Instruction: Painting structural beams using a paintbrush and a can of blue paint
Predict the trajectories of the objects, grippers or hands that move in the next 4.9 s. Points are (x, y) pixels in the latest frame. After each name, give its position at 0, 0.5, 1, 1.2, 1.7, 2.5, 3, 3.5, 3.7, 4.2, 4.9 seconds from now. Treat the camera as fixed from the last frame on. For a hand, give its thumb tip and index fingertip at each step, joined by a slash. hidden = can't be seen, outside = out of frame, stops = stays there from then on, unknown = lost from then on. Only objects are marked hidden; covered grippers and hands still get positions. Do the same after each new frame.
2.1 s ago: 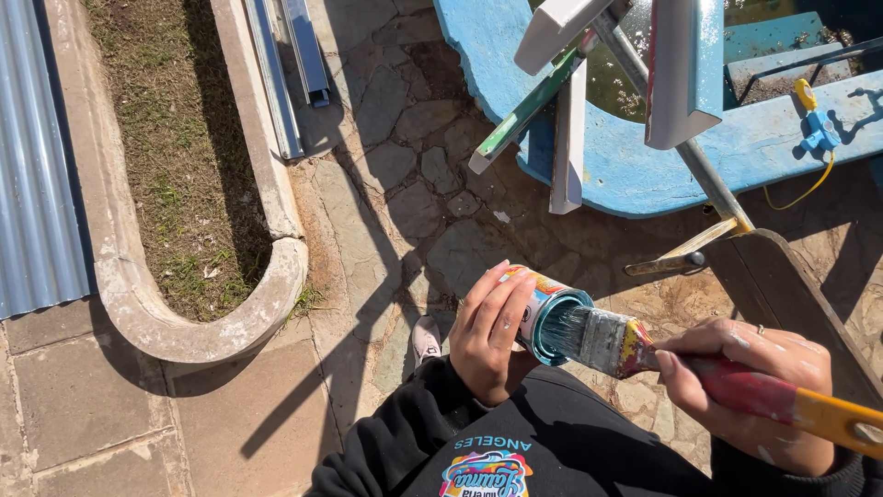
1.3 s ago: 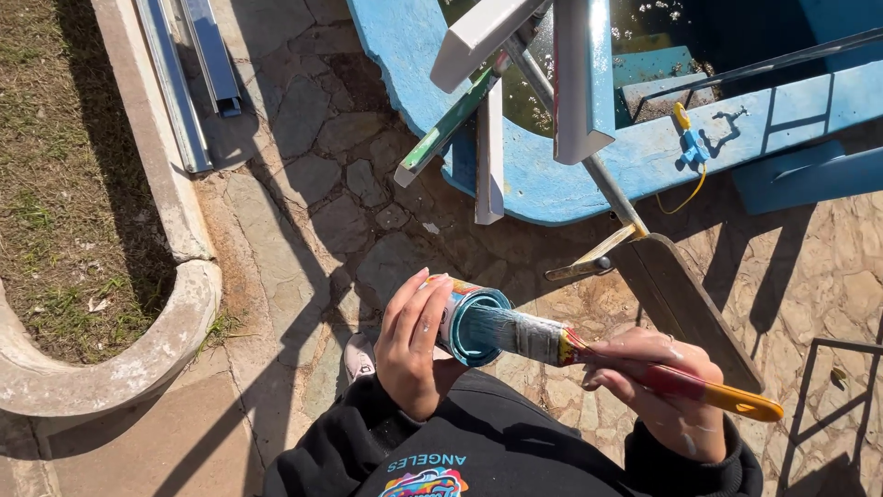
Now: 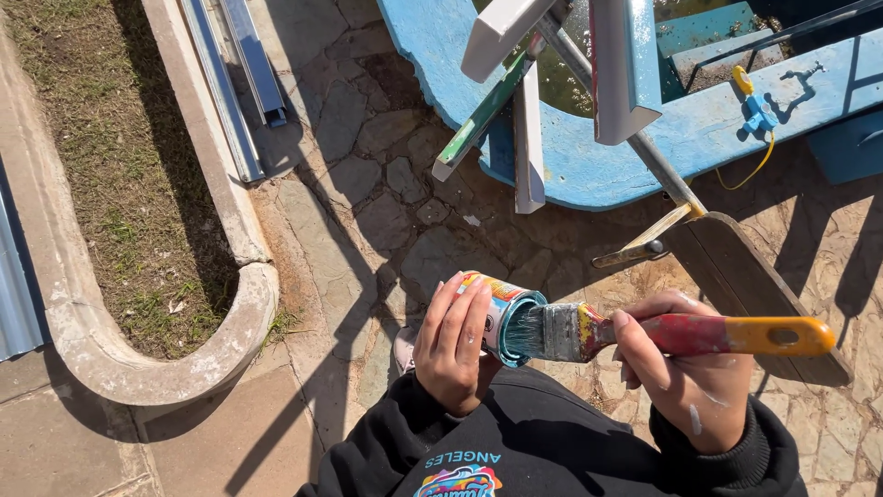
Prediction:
small can of blue paint: (504, 320) (488, 317) (487, 312) (485, 310) (486, 309) (489, 313) (477, 315) (463, 317) (453, 317) (458, 297) (465, 120)
paintbrush with red and yellow handle: (655, 334) (634, 363) (626, 370) (612, 368) (672, 364) (666, 313) (655, 338) (618, 392) (630, 393) (622, 360) (626, 126)
left hand: (489, 334)/(484, 288) (498, 336)/(469, 280) (502, 347)/(463, 278) (504, 340)/(464, 276) (507, 336)/(462, 272) (503, 340)/(465, 276) (490, 346)/(452, 278) (465, 344)/(443, 281) (464, 344)/(431, 280) (470, 325)/(433, 261) (485, 142)/(433, 98)
right hand: (617, 314)/(615, 337) (592, 355)/(594, 315) (591, 389)/(581, 366) (577, 367)/(580, 349) (648, 348)/(638, 353) (700, 285)/(661, 317) (688, 313)/(655, 334) (598, 375)/(597, 377) (625, 373)/(615, 372) (607, 339)/(604, 352) (620, 107)/(613, 122)

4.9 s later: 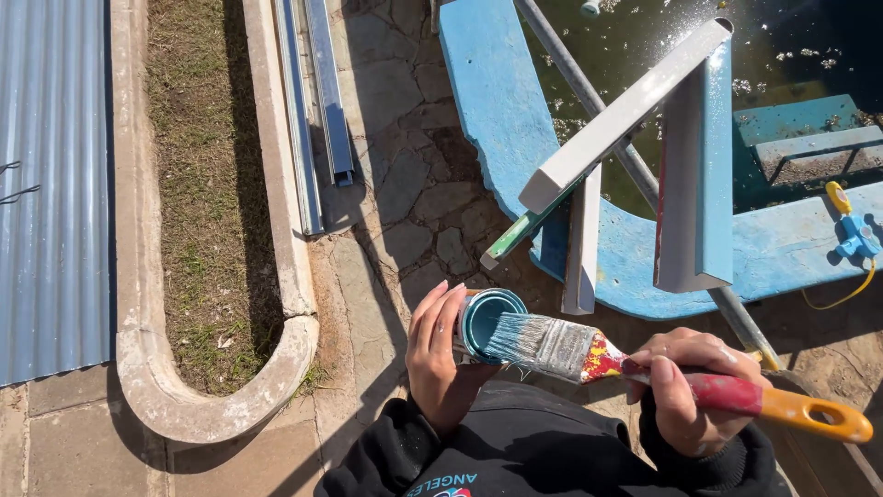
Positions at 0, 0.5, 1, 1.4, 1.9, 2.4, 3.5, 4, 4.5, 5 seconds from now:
small can of blue paint: (488, 326) (564, 244) (547, 170) (497, 109) (477, 74) (471, 79) (460, 115) (445, 119) (440, 117) (461, 126)
paintbrush with red and yellow handle: (662, 378) (712, 318) (688, 242) (600, 168) (580, 149) (575, 126) (518, 230) (570, 274) (593, 307) (595, 312)
left hand: (504, 362)/(462, 291) (591, 272)/(542, 210) (565, 197)/(539, 136) (509, 133)/(496, 78) (474, 91)/(482, 48) (473, 101)/(477, 50) (467, 144)/(469, 80) (454, 151)/(452, 86) (451, 148)/(445, 82) (469, 159)/(467, 92)
right hand: (658, 357)/(649, 365) (704, 298)/(690, 296) (677, 221)/(663, 221) (596, 147)/(583, 154) (590, 129)/(569, 149) (582, 101)/(560, 124) (539, 214)/(532, 221) (542, 276)/(558, 266) (581, 315)/(588, 299) (582, 320)/(588, 308)

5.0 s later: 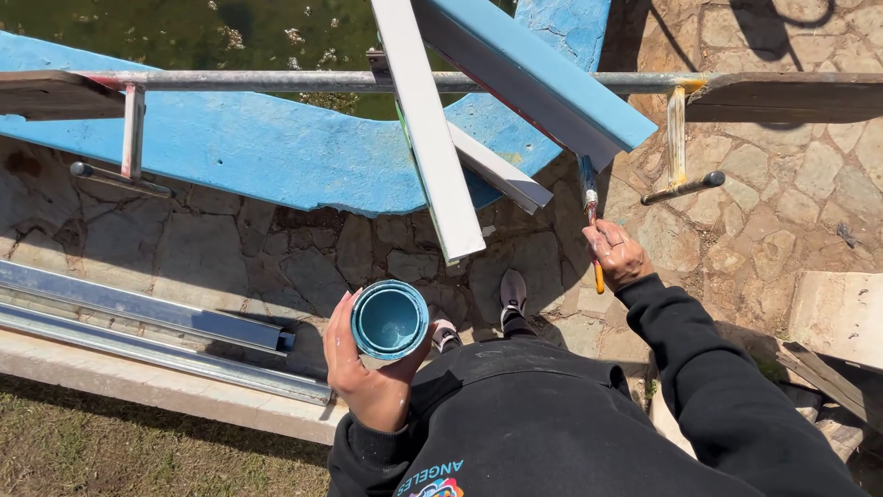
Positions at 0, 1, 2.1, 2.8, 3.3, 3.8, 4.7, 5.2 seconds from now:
small can of blue paint: (389, 322) (393, 318) (396, 331) (403, 334) (403, 339) (383, 350) (332, 381) (362, 343)
paintbrush with red and yellow handle: (593, 224) (608, 235) (572, 211) (592, 223) (602, 223) (611, 229) (550, 186) (554, 186)
left hand: (428, 326)/(353, 298) (433, 317)/(355, 296) (438, 326)/(354, 312) (444, 329)/(365, 315) (441, 333)/(365, 318) (424, 343)/(346, 332) (372, 371)/(293, 363) (405, 333)/(324, 323)
right hand: (593, 238)/(586, 228) (605, 251)/(599, 236) (574, 222)/(566, 211) (586, 238)/(585, 223) (595, 241)/(594, 224) (600, 250)/(604, 231) (556, 199)/(544, 187) (557, 199)/(547, 186)

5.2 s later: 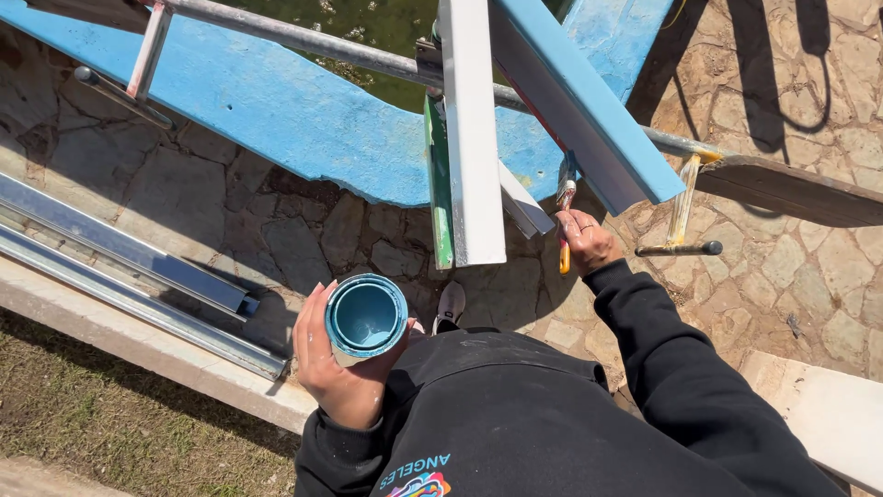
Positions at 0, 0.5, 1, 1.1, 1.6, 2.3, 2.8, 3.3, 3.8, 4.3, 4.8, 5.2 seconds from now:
small can of blue paint: (366, 318) (388, 300) (338, 276) (330, 272) (316, 270) (324, 281) (328, 284) (324, 276) (320, 270) (311, 276) stops
paintbrush with red and yellow handle: (566, 211) (578, 227) (575, 227) (577, 222) (557, 215) (569, 203) (568, 195) (574, 208) (571, 207) (557, 187) (561, 190) (555, 173)
left hand: (410, 318)/(332, 289) (430, 300)/(354, 275) (379, 278)/(305, 245) (372, 275)/(298, 239) (360, 274)/(282, 239) (369, 283)/(289, 250) (372, 286)/(294, 257) (365, 276)/(290, 249) (362, 269)/(286, 241) (353, 275)/(275, 249) (357, 277)/(277, 248) (360, 279)/(279, 250)
right hand: (565, 225)/(560, 210) (576, 241)/(572, 228) (568, 238)/(569, 227) (570, 235)/(570, 221) (547, 231)/(552, 215) (561, 215)/(563, 204) (562, 209)/(561, 198) (564, 223)/(567, 210) (570, 221)/(567, 212) (547, 202)/(553, 190) (557, 202)/(555, 193) (550, 186)/(548, 177)

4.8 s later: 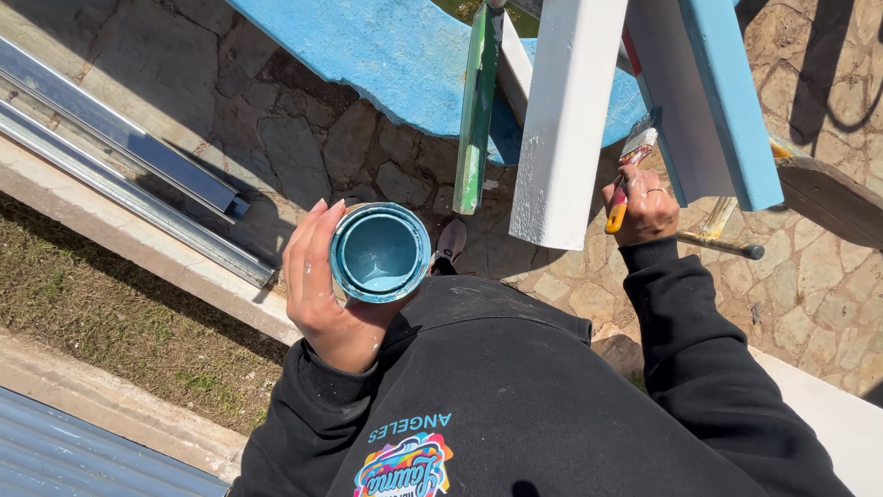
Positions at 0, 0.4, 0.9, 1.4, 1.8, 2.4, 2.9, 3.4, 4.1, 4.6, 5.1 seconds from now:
small can of blue paint: (379, 253) (383, 256) (390, 258) (406, 249) (408, 245) (396, 248) (409, 251) (422, 245) (424, 243) (410, 271) (382, 282)
paintbrush with red and yellow handle: (629, 170) (629, 149) (623, 126) (621, 140) (620, 131) (612, 143) (610, 121) (644, 196) (683, 259) (633, 149) (591, 82)
left hand: (431, 262)/(340, 211) (433, 264)/(344, 215) (442, 262)/(351, 216) (454, 252)/(368, 207) (458, 251)/(371, 202) (445, 250)/(358, 205) (457, 254)/(371, 207) (474, 259)/(390, 201) (477, 258)/(394, 195) (462, 276)/(372, 230) (433, 285)/(339, 247)
right hand: (620, 182)/(622, 172) (618, 162)/(621, 152) (617, 142)/(616, 134) (609, 157)/(614, 147) (613, 145)/(613, 140) (603, 159)/(604, 149) (601, 140)/(602, 127) (636, 210)/(638, 199) (674, 274)/(685, 258) (624, 170)/(621, 152) (580, 103)/(581, 90)

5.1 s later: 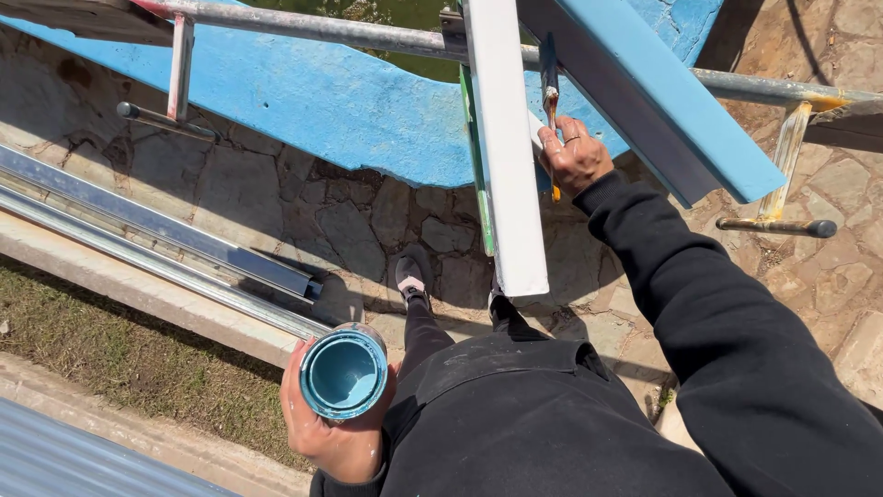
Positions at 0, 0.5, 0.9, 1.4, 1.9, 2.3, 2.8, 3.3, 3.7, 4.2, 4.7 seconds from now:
small can of blue paint: (344, 371) (347, 348) (336, 356) (332, 358) (331, 368) (332, 371) (340, 364) (360, 356) (375, 343) (381, 339) (385, 338)
paintbrush with red and yellow handle: (552, 116) (558, 130) (555, 113) (568, 137) (570, 116) (566, 116) (554, 129) (551, 108) (523, 85) (517, 75) (519, 76)
left hand: (394, 363)/(301, 350) (399, 342)/(306, 319) (385, 347)/(294, 329) (379, 349)/(293, 335) (374, 357)/(292, 343) (374, 359)/(293, 346) (385, 353)/(301, 338) (411, 349)/(321, 330) (426, 342)/(339, 309) (433, 339)/(344, 305) (436, 338)/(350, 301)
right hand: (548, 138)/(544, 127) (551, 153)/(551, 141) (562, 123)/(554, 129) (573, 148)/(569, 151) (572, 148)/(571, 155) (568, 159)/(569, 159) (553, 151)/(544, 137) (552, 126)/(548, 116) (525, 101)/(523, 94) (526, 89)/(521, 90) (527, 87)/(519, 84)

